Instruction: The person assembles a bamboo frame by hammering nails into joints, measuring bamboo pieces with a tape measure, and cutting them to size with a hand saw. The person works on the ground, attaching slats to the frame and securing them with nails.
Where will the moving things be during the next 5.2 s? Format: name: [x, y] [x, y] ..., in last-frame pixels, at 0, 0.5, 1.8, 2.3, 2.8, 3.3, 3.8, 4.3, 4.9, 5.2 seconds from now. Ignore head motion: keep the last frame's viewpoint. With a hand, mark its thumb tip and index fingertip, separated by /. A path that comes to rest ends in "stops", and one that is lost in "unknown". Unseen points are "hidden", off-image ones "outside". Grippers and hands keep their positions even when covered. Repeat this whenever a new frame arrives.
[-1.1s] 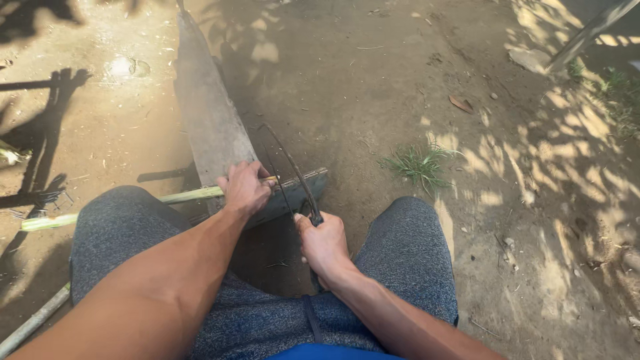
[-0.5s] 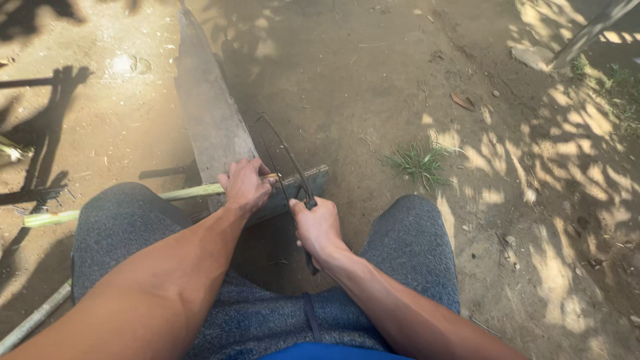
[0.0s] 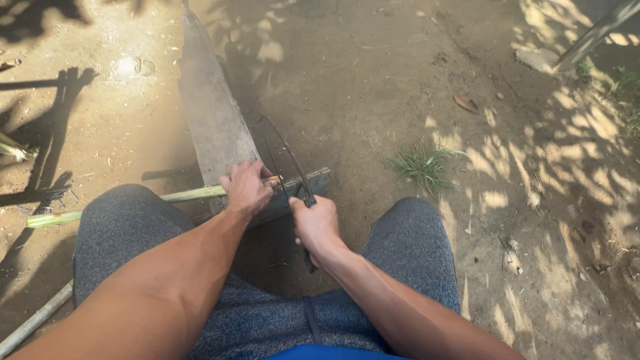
hacksaw with black handle: [293, 176] [294, 177] [298, 181] [294, 178] [293, 180] [293, 184] [293, 180] [293, 182] [299, 189] [302, 187]
right hand: [292, 195]/[296, 211] [294, 199]/[298, 215] [295, 208]/[300, 222] [292, 201]/[296, 214] [293, 203]/[297, 218] [292, 207]/[296, 220] [294, 202]/[299, 216] [293, 207]/[295, 221] [301, 216]/[306, 228] [304, 211]/[311, 222]

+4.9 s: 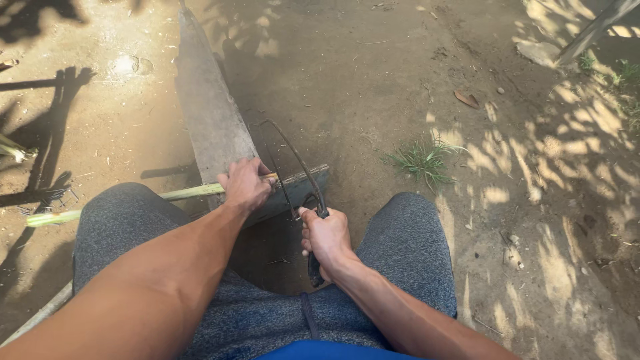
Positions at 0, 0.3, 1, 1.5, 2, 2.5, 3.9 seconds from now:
hacksaw with black handle: [300, 184] [303, 181] [300, 170] [301, 168] [310, 182] [312, 182] [337, 197]
thin green bamboo stick: [162, 196] [165, 200] [162, 197] [163, 194] [165, 198] [158, 200] [189, 207]
left hand: [273, 181]/[268, 174] [274, 182]/[268, 175] [273, 180]/[268, 176] [271, 181]/[266, 175] [273, 181]/[268, 175] [277, 186]/[274, 177] [231, 224]/[236, 207]
right hand: [303, 211]/[307, 224] [306, 206]/[312, 217] [300, 195]/[304, 205] [302, 187]/[307, 196] [310, 204]/[314, 217] [313, 182]/[316, 201] [276, 232]/[279, 235]

